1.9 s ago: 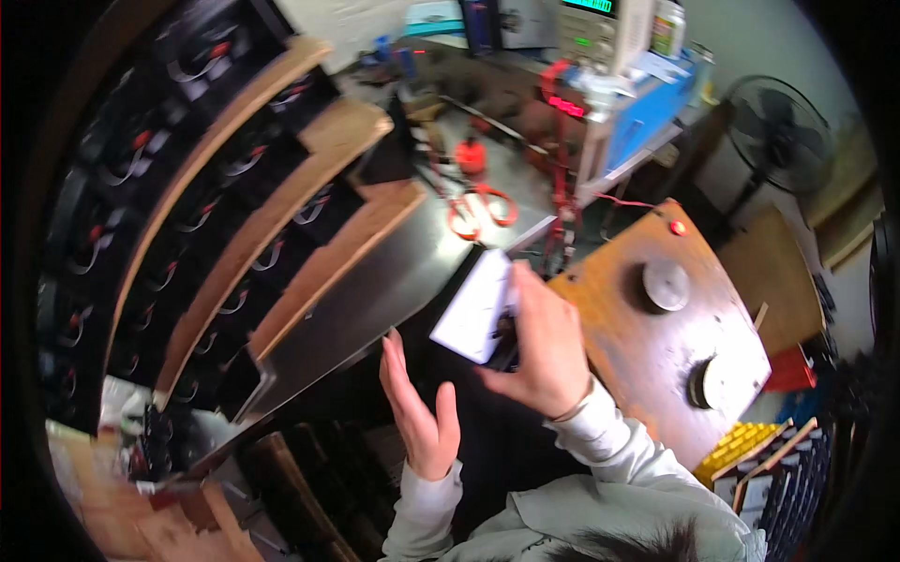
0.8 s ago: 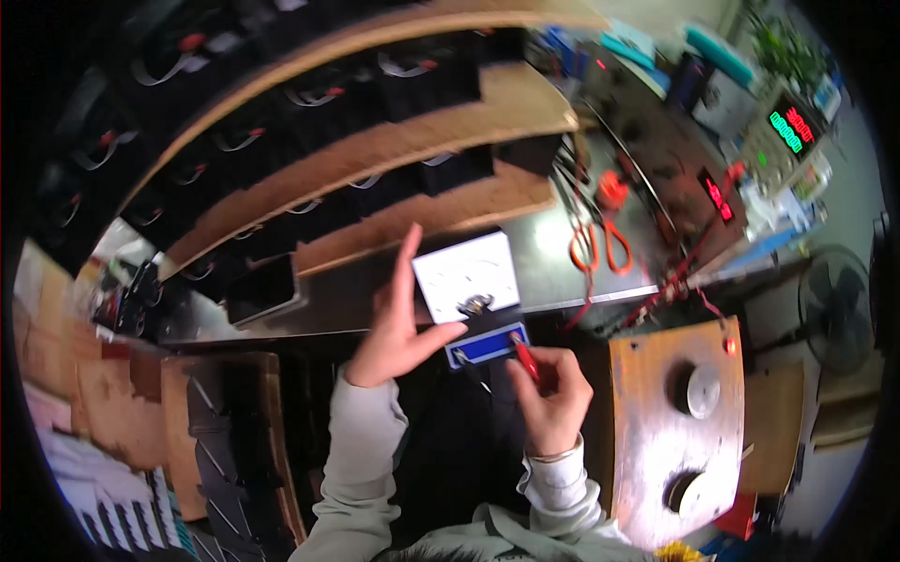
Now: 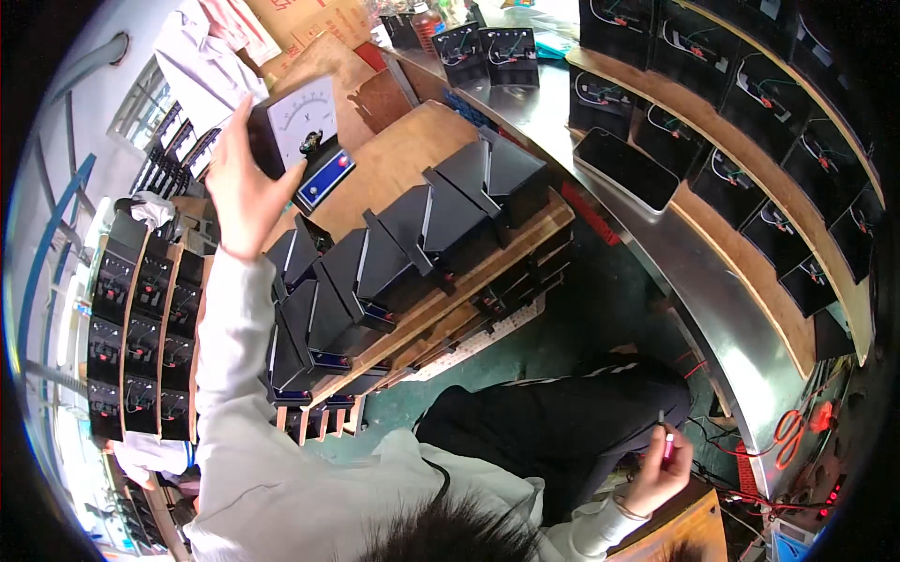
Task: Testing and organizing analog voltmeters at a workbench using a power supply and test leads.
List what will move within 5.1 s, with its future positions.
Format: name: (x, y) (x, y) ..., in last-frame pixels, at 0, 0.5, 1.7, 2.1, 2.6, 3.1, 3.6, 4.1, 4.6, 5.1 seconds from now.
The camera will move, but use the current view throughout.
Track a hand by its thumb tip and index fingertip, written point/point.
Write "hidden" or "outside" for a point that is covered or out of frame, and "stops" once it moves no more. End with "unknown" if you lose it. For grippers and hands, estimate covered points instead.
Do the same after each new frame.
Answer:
analog voltmeter with black case: (305, 140) (344, 217) (338, 209) stops
analog voltmeter with black case: hidden hidden hidden hidden (208, 53) (727, 240) (728, 246) (705, 288) (710, 294) (703, 301)
analog voltmeter with black case: hidden hidden hidden hidden (260, 89) (766, 309) (788, 333) stops
analog voltmeter with black case: hidden hidden hidden hidden (434, 259) (786, 391) (804, 397) stops
red alligator clip test lead: (668, 447) (673, 468) (677, 472) (671, 470) (662, 467) (641, 496) (637, 478) (668, 451) (659, 361) (687, 393)
black alligator clip test lead: (662, 426) hidden (682, 459) (677, 458) (668, 454) (650, 486) (642, 468) (678, 430) (673, 339) (662, 345)
left hand: (299, 165)/(257, 104) (334, 240)/(347, 184) unknown
right hand: (658, 429)/(661, 429) (674, 447)/(673, 454) (678, 457)/(686, 458) (673, 456)/(680, 457) (657, 455)/(668, 460) (639, 482)/(650, 488) (628, 465)/(641, 469) (656, 430)/(668, 443) (656, 355)/(669, 359) (675, 394)/(690, 404)

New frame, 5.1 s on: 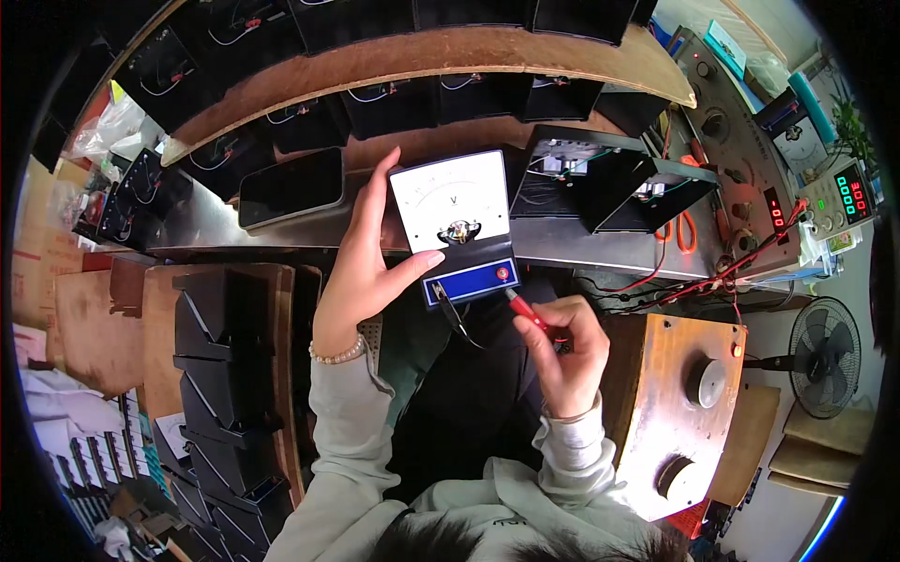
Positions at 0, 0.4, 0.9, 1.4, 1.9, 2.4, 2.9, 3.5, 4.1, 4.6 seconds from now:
analog voltmeter with black case: (456, 225) (451, 223) (476, 263) (661, 396) (696, 472) (698, 471) (698, 469) (703, 427) (481, 234) (482, 242)
red alligator clip test lead: (523, 309) (509, 292) hidden hidden hidden hidden hidden hidden hidden hidden
left hand: (435, 257)/(392, 156) (431, 252)/(391, 150) (463, 295)/(415, 193) (345, 158)/(291, 125) (331, 147)/(270, 130) (514, 191)/(437, 155) (569, 210)/(497, 153) (448, 326)/(430, 287) (464, 267)/(417, 155) (464, 280)/(401, 186)
right hand: (514, 321)/(536, 315) (510, 299)/(529, 295) (461, 338)/(542, 252) (611, 422)/(695, 417) (678, 462)/(703, 498) (678, 460)/(702, 497) (676, 461)/(703, 493) (661, 426)/(715, 443) (481, 306)/(564, 226) (510, 292)/(560, 254)

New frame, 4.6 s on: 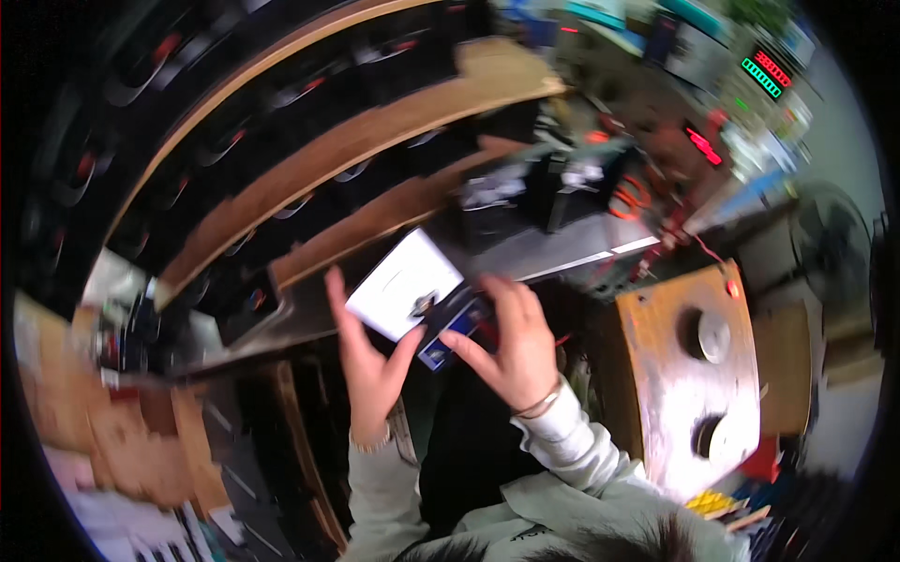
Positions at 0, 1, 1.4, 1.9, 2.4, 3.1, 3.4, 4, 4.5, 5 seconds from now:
analog voltmeter with black case: (415, 298) (725, 358) (723, 360) (727, 361) (613, 340) (432, 297) (430, 300) (748, 414) (698, 367) (415, 291)
red alligator clip test lead: hidden hidden hidden hidden hidden (496, 343) (492, 349) hidden hidden (471, 343)
left hand: (416, 333)/(336, 275) (690, 372)/(742, 330) (687, 369)/(736, 325) (692, 367)/(736, 330) (585, 406)/(571, 350) (431, 329)/(363, 251) (430, 335)/(361, 254) (473, 269)/(424, 221) (425, 327)/(399, 291) (418, 319)/(338, 244)
right hand: (454, 331)/(487, 282) (652, 425)/(656, 421) (654, 425)/(659, 419) (657, 427)/(668, 413) (631, 368)/(631, 336) (513, 331)/(510, 309) (460, 365)/(501, 293) (720, 423)/(772, 427) (656, 396)/(726, 376) (438, 349)/(481, 276)

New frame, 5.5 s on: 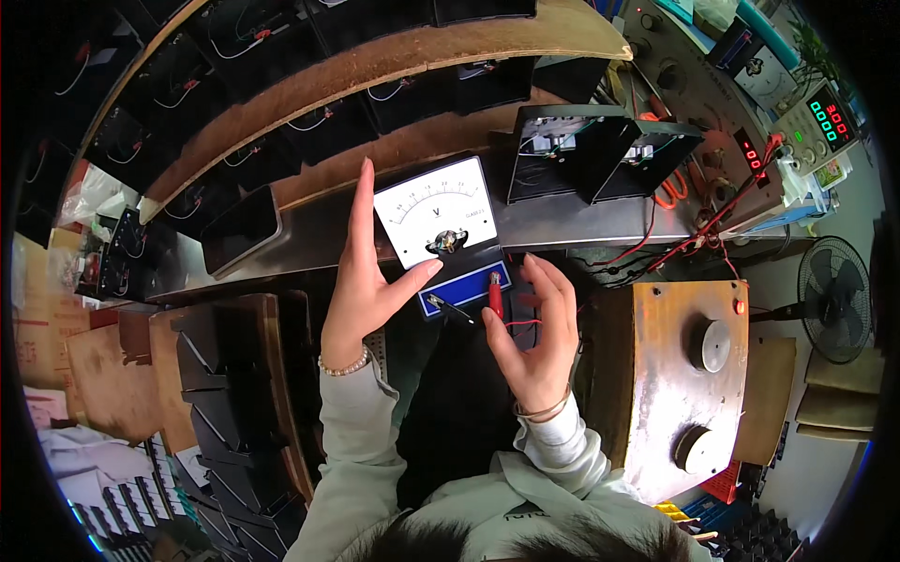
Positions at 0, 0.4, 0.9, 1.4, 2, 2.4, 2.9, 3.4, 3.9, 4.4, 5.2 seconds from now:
analog voltmeter with black case: (443, 232) (451, 266) (730, 328) (699, 324) (440, 225) (441, 230) (446, 234) (449, 227) (452, 227) (462, 225) (140, 404)
red alligator clip test lead: (495, 299) hidden hidden hidden (508, 278) (498, 295) (513, 297) (583, 312) (518, 379) (524, 364) (588, 305)
black alligator clip test lead: (450, 309) (450, 309) (450, 309) (450, 309) (450, 309) (450, 309) (450, 309) (450, 309) (495, 369) (493, 364) (566, 304)
left hand: (435, 262)/(366, 164) (460, 305)/(374, 228) (468, 296)/(456, 248) (423, 338)/(417, 306) (440, 263)/(369, 168) (433, 263)/(373, 154) (434, 267)/(370, 164) (443, 262)/(367, 165) (446, 260)/(370, 164) (448, 258)/(387, 190) (136, 437)/(117, 397)
right hand: (490, 315)/(531, 260) (451, 338)/(528, 240) (701, 332)/(747, 349) (651, 346)/(720, 335) (505, 285)/(529, 248) (489, 311)/(506, 290) (507, 311)/(524, 295) (553, 322)/(568, 305) (486, 375)/(504, 363) (495, 364)/(507, 350) (564, 300)/(572, 294)

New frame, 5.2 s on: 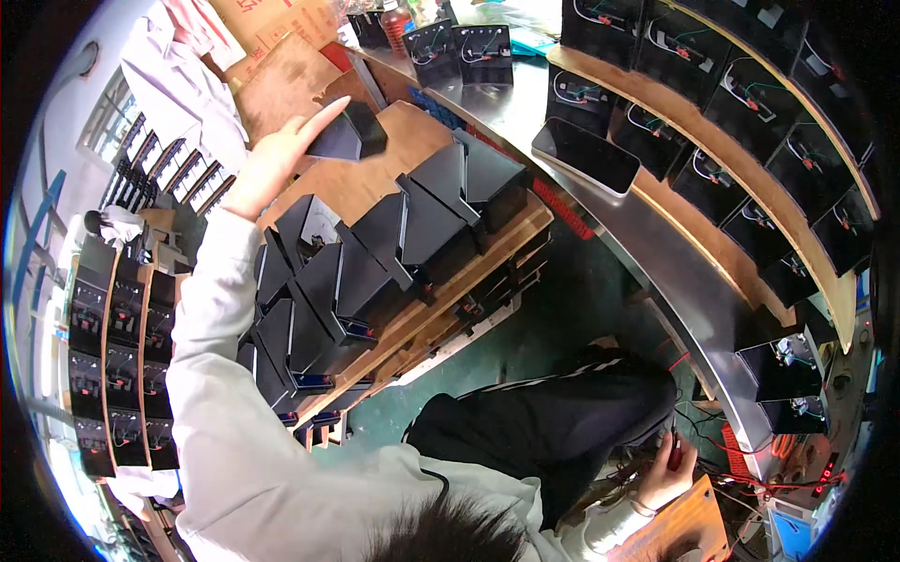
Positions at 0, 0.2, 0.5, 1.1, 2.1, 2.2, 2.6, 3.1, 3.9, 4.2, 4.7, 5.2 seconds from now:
analog voltmeter with black case: (345, 133) (343, 191) (342, 190) hidden hidden hidden hidden hidden hidden hidden hidden hidden
analog voltmeter with black case: (782, 365) (782, 365) (782, 365) (782, 365) (729, 352) (725, 355) (723, 355) (724, 354) (721, 353) (714, 383) outside outside
red alligator clip test lead: (675, 455) (663, 463) (666, 467) (665, 462) (675, 437) (671, 423) (685, 453) (707, 455) (699, 424) hidden hidden hidden
black alligator clip test lead: (674, 440) (661, 449) (666, 454) hidden (695, 416) (693, 400) stops
left hand: (302, 144)/(336, 105) (316, 177)/(340, 158) (311, 183)/(329, 173) (507, 268)/(560, 224) (698, 356)/(743, 282) (696, 352)/(748, 272) (692, 354)/(745, 274) (701, 363)/(746, 273) (694, 362)/(742, 275) (681, 395)/(738, 332) (632, 472)/(663, 470) (621, 475)/(638, 478)
right hand: (668, 436)/(674, 439) (659, 446)/(665, 448) (662, 449)/(668, 452) (658, 454)/(666, 458) (669, 416)/(681, 423) (666, 404)/(680, 410) (682, 434)/(698, 430) (698, 448)/(716, 441) (686, 417)/(708, 421) (662, 398)/(743, 418) outside outside

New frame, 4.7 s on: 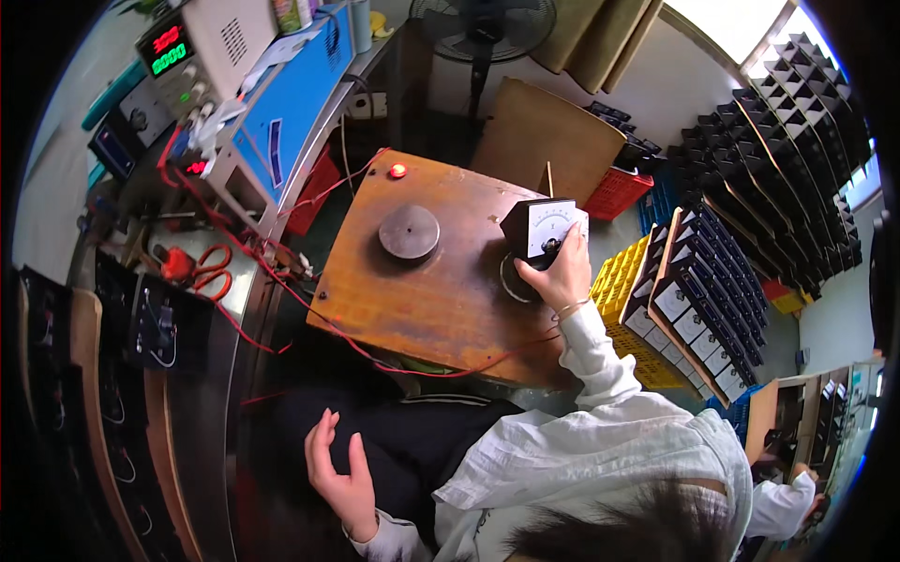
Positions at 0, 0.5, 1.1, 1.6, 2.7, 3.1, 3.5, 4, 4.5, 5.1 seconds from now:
analog voltmeter with black case: (543, 233) (535, 235) (538, 235) (543, 233) (241, 432) (243, 435) (242, 430) (239, 431) (388, 330) (540, 232)
left hand: (353, 439)/(327, 413) (365, 442)/(355, 423) (375, 446)/(364, 423) (389, 450)/(382, 452) (239, 476)/(165, 481) (238, 479)/(161, 478) (237, 478)/(160, 477) (238, 479)/(162, 478) (367, 464)/(291, 446) (357, 441)/(353, 443)
right hand: (514, 266)/(574, 221) (513, 261)/(578, 227) (513, 262)/(576, 226) (518, 264)/(575, 228) (272, 456)/(225, 409) (287, 454)/(265, 428) (291, 446)/(277, 432) (277, 466)/(235, 429) (404, 388)/(408, 296) (516, 263)/(577, 229)

